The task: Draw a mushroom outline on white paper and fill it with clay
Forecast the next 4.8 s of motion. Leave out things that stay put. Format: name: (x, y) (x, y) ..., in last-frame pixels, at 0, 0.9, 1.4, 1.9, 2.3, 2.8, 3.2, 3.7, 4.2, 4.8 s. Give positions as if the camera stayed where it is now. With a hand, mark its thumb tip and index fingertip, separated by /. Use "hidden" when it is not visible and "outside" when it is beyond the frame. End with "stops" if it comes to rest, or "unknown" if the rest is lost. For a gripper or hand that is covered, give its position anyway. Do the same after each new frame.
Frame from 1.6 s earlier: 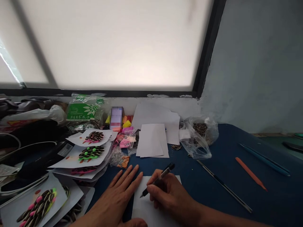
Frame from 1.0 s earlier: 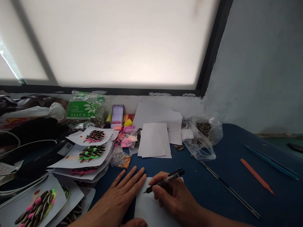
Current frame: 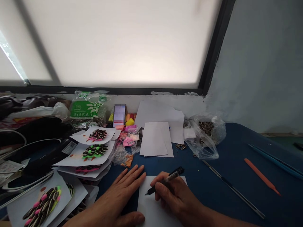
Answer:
black pen: (165, 181) (164, 185) (167, 181) (166, 183) (165, 184) (165, 184) (165, 185) (165, 186) stops
right hand: (153, 181)/(152, 191) (152, 186)/(150, 194) (155, 180)/(153, 190) (156, 183)/(153, 191) (155, 183)/(151, 189) (154, 185)/(151, 190) (154, 185)/(150, 191) (154, 188)/(150, 192) (156, 193)/(150, 193) (156, 192)/(151, 193)

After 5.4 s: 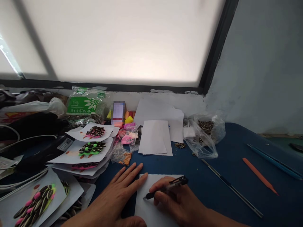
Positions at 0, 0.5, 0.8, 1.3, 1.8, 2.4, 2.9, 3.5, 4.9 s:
black pen: (166, 188) (166, 188) (167, 188) (167, 188) (168, 188) (169, 189) (170, 190) (171, 190) (176, 189)
right hand: (155, 193)/(150, 192) (154, 191)/(151, 192) (155, 191)/(151, 193) (156, 192)/(153, 193) (158, 192)/(153, 194) (157, 191)/(153, 193) (159, 193)/(154, 193) (160, 193)/(156, 194) (164, 192)/(161, 193)

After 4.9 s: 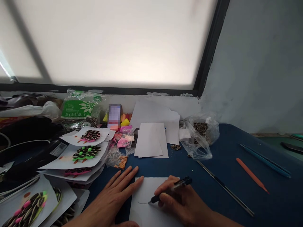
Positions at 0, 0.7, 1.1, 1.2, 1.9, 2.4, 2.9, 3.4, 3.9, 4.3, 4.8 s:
black pen: (170, 190) (170, 188) (170, 189) (169, 189) (169, 188) (169, 188) (170, 187) (170, 186) (170, 185) stops
left hand: outside/(145, 178) (145, 221)/(152, 177) (145, 226)/(151, 180) (145, 225)/(151, 180) (145, 225)/(152, 179) (145, 225)/(152, 179) (145, 225)/(153, 180) (145, 224)/(153, 180) (146, 225)/(153, 181) (146, 226)/(153, 182) (144, 220)/(153, 182)
right hand: (158, 194)/(156, 196) (158, 190)/(155, 193) (158, 191)/(154, 194) (158, 190)/(154, 194) (158, 189)/(154, 194) (158, 190)/(155, 194) (159, 188)/(156, 193) (160, 185)/(156, 190) (159, 184)/(155, 188) stops

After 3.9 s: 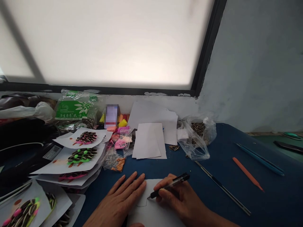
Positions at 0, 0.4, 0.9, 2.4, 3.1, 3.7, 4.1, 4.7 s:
black pen: (169, 187) (168, 187) (169, 185) (171, 183) (172, 182) (174, 182) stops
right hand: (158, 187)/(154, 190) (159, 186)/(154, 189) (159, 184)/(154, 188) (161, 181)/(157, 185) (162, 181)/(158, 186) (163, 180)/(158, 183) (164, 181)/(159, 184) (166, 182)/(161, 184)

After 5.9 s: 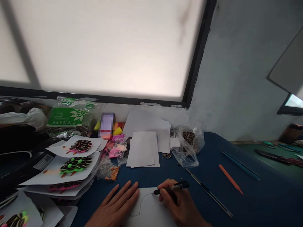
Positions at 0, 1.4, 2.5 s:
black pen: (170, 189) (180, 192) (187, 203)
right hand: (161, 186)/(157, 191) (169, 189)/(168, 198) (177, 199)/(175, 209)

